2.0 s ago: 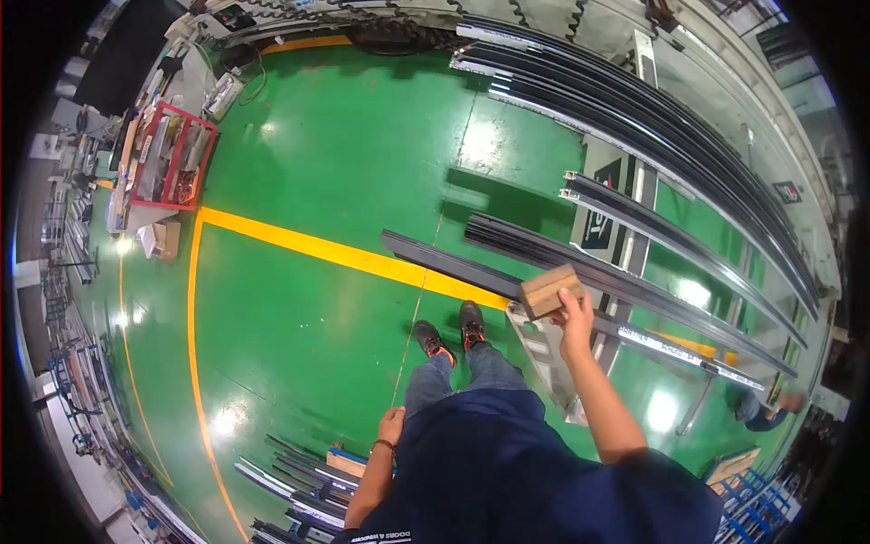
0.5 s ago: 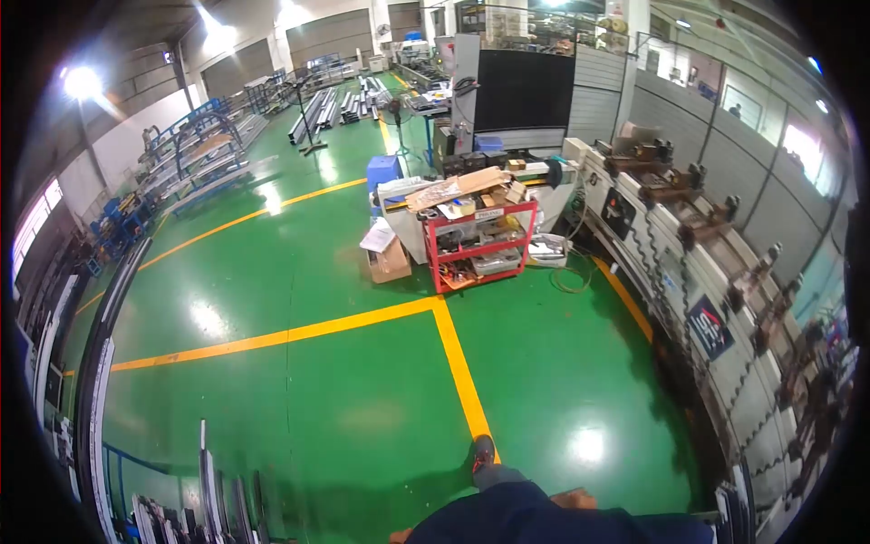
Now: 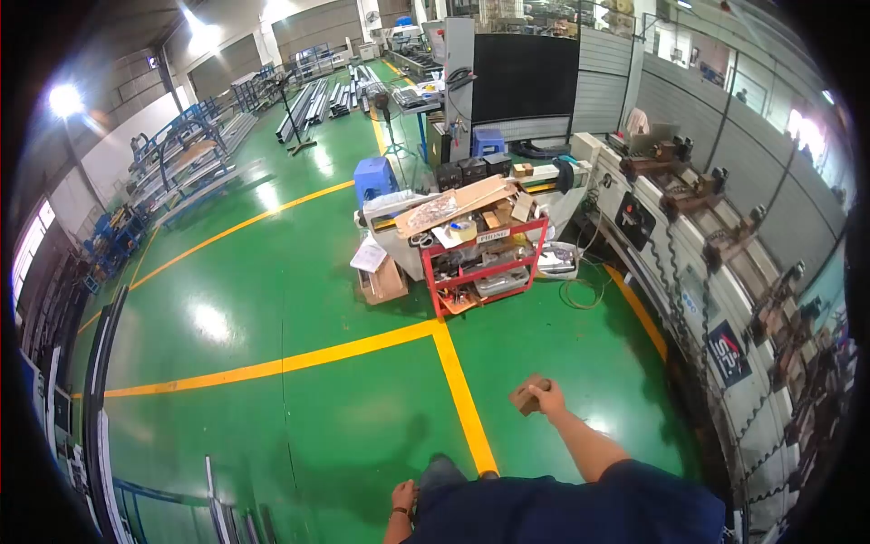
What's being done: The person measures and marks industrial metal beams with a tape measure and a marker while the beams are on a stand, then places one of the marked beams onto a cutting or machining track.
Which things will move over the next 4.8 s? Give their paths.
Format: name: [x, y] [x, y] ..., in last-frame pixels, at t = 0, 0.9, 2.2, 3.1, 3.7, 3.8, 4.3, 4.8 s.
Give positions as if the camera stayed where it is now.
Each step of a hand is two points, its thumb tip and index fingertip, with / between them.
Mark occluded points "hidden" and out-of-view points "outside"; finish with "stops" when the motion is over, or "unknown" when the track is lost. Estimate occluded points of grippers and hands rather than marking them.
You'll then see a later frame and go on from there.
brown wooden block: [527, 394] [525, 312] hidden hidden hidden hidden hidden hidden
left hand: [410, 478]/[412, 483] [358, 323]/[358, 332] [429, 380]/[435, 389] [493, 456]/[498, 445] [483, 537]/[472, 523] outside/[479, 542] outside outside
right hand: [531, 388]/[544, 379] [527, 305]/[535, 308] [471, 286]/[472, 287] [362, 428]/[364, 424] [343, 518]/[342, 516] [349, 542]/[348, 540] unknown

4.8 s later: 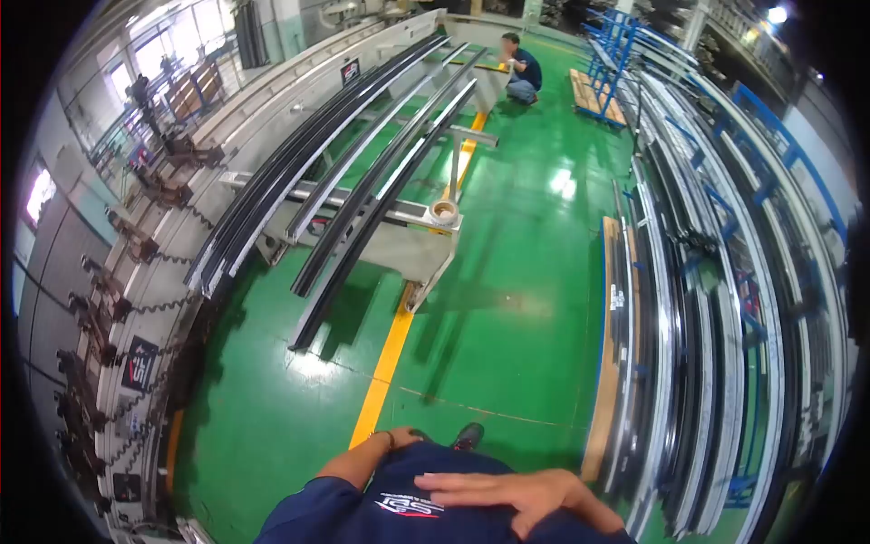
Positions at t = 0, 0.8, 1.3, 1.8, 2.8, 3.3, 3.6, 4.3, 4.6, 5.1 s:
left hand: [424, 439]/[418, 429] [375, 373]/[376, 377] [408, 397]/[408, 403] [426, 436]/[430, 439] outside outside outside outside outside outside
right hand: [527, 541]/[432, 499] [379, 302]/[376, 290] [369, 305]/[353, 304] [340, 393]/[321, 393] [292, 533]/[299, 522] outside/[259, 537] outside outside unknown

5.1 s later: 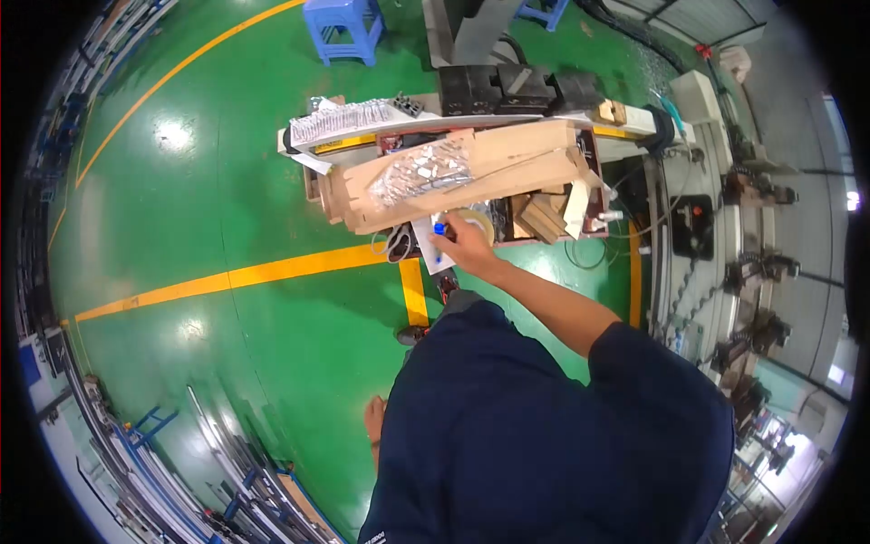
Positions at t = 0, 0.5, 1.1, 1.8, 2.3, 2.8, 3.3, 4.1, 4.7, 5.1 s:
blue marker pen: [442, 228] [370, 351] [360, 431] [355, 431] [261, 382] [183, 283] [139, 186] [238, 26] [292, 35] [288, 26]
left hand: [381, 399]/[379, 396] [386, 360]/[387, 357] [372, 426]/[374, 431] [368, 426]/[373, 430] [267, 372]/[274, 377] [186, 281]/[192, 281] [143, 190]/[148, 195] [216, 27]/[225, 24] outside outside
right hand: [433, 239]/[441, 229] [376, 338]/[378, 327] [417, 349]/[429, 345] [339, 352]/[343, 326] [261, 262]/[278, 255] [197, 242]/[211, 234] [126, 181]/[135, 176] [246, 11]/[240, 21] [293, 29]/[288, 36] [297, 20]/[292, 26]

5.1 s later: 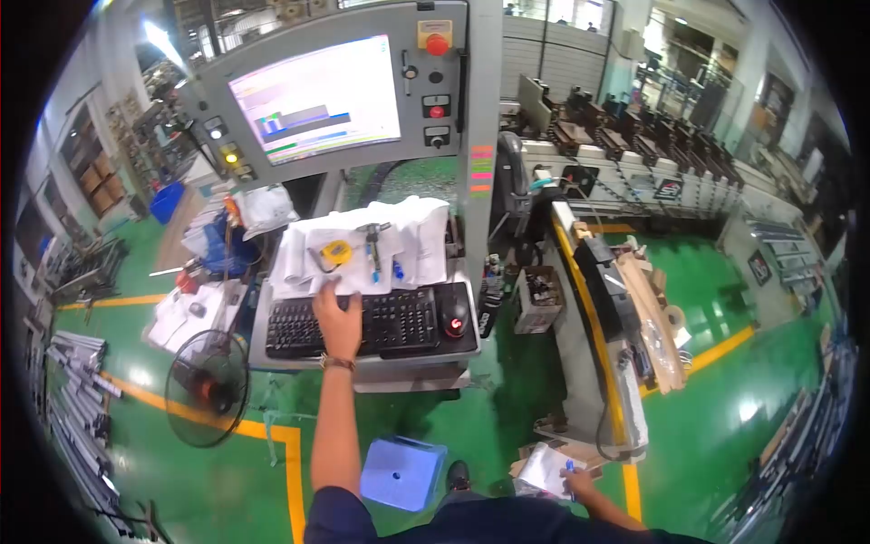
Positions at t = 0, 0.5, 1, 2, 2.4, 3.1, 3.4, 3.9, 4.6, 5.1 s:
blue marker pen: [570, 476] [574, 536] [599, 525] outside [744, 499] [776, 488] [787, 461] [796, 444] [804, 425] [816, 395]
yellow tape measure: [336, 253] [334, 245] [444, 382] outside [752, 494] [779, 484] [787, 457] [795, 440] [803, 423] [814, 395]
left hand: [354, 295]/[338, 280] [344, 245]/[332, 231] [459, 380]/[427, 372] outside [760, 499]/[767, 486] [793, 451]/[793, 446] [791, 436]/[788, 432] [813, 388]/[810, 385] [818, 380]/[814, 379] [824, 356]/[820, 356]
right hand: [560, 471]/[562, 476] [569, 531]/[564, 542] [592, 518]/[586, 528] outside [751, 489]/[745, 486] [784, 484]/[782, 478] [791, 454]/[788, 452] [773, 462]/[769, 465] [805, 418]/[803, 419] [815, 391]/[813, 394]

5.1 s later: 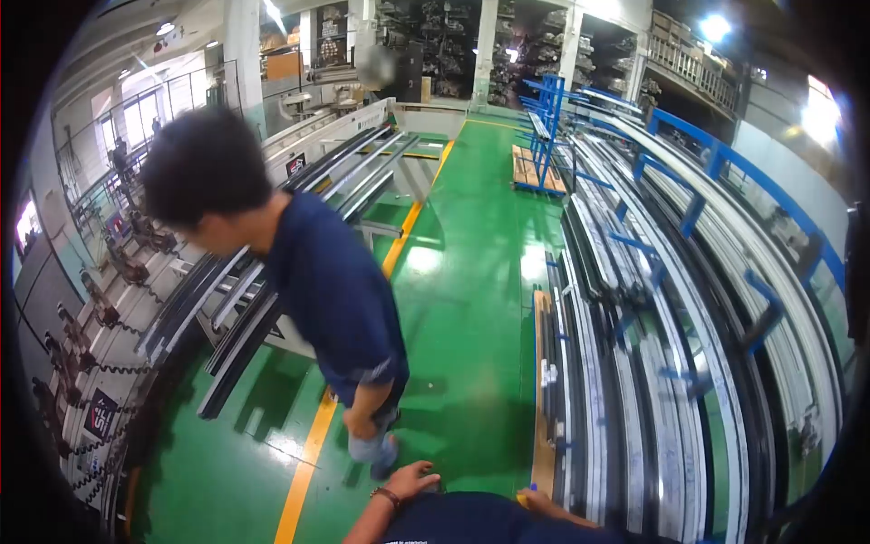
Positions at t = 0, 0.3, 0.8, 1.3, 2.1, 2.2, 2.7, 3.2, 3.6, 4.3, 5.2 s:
blue marker pen: [534, 490] hidden hidden hidden [492, 201] [485, 187] [429, 164] [427, 163] [416, 154] [410, 154] [390, 147]
yellow tape measure: [523, 499] [535, 437] [545, 341] [519, 271] [486, 196] [483, 190] [427, 167] [426, 165] [416, 156] [410, 157] [391, 153]
long black metal beam with white film: [353, 207] [353, 207] [353, 207] [353, 207] [353, 207] [353, 207] [353, 207] [372, 193] [379, 196] [380, 194] [393, 179]
left hand: [438, 476]/[430, 466] [443, 395]/[434, 390] [476, 282]/[467, 282] [453, 223]/[446, 228] [419, 166]/[411, 171] [414, 164]/[406, 169] [368, 173]/[364, 183] [339, 203]/[344, 215] [338, 202]/[344, 215] [346, 190]/[346, 196] [384, 157]/[387, 156]
right hand: [514, 498]/[518, 498] [521, 481]/[524, 473] [538, 334]/[540, 340] [515, 264]/[516, 271] [486, 203]/[487, 208] [476, 187]/[478, 191] [423, 163]/[423, 168] [420, 164]/[424, 167] [410, 156]/[414, 159] [405, 156]/[409, 159] [386, 146]/[387, 153]

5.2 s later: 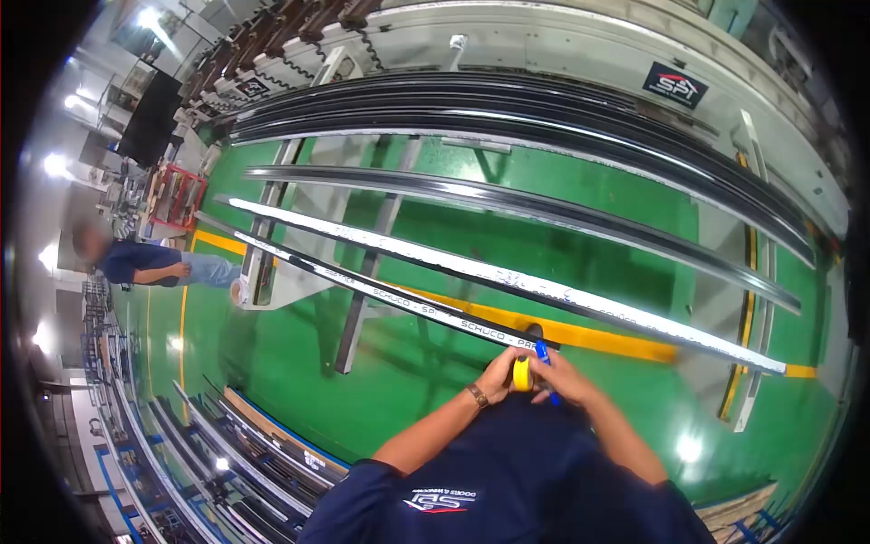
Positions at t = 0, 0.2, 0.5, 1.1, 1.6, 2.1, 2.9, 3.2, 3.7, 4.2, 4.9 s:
blue marker pen: [546, 370] [525, 381] [514, 412] [632, 459] [728, 473] [789, 430] [795, 386] [789, 381] [787, 373] stops
yellow tape measure: [522, 374] [498, 396] [477, 429] [580, 466] [694, 493] [732, 422] [763, 395] [769, 395] [768, 397] [766, 399] [762, 403]
left hand: [520, 347]/[535, 354] [503, 370]/[512, 378] [501, 413]/[505, 416] [611, 457]/[596, 462] [715, 481]/[702, 488] [749, 393]/[741, 413] [771, 369]/[765, 383] [776, 370]/[770, 384] [775, 371]/[769, 385] [773, 374]/[766, 387] [770, 378]/[763, 391]
right hand: [533, 359]/[528, 358] [515, 384]/[515, 381] [514, 416]/[518, 414] [659, 463]/[652, 457] [731, 465]/[721, 471] [793, 427]/[789, 423] [797, 381]/[794, 380] [789, 378]/[787, 376] stops

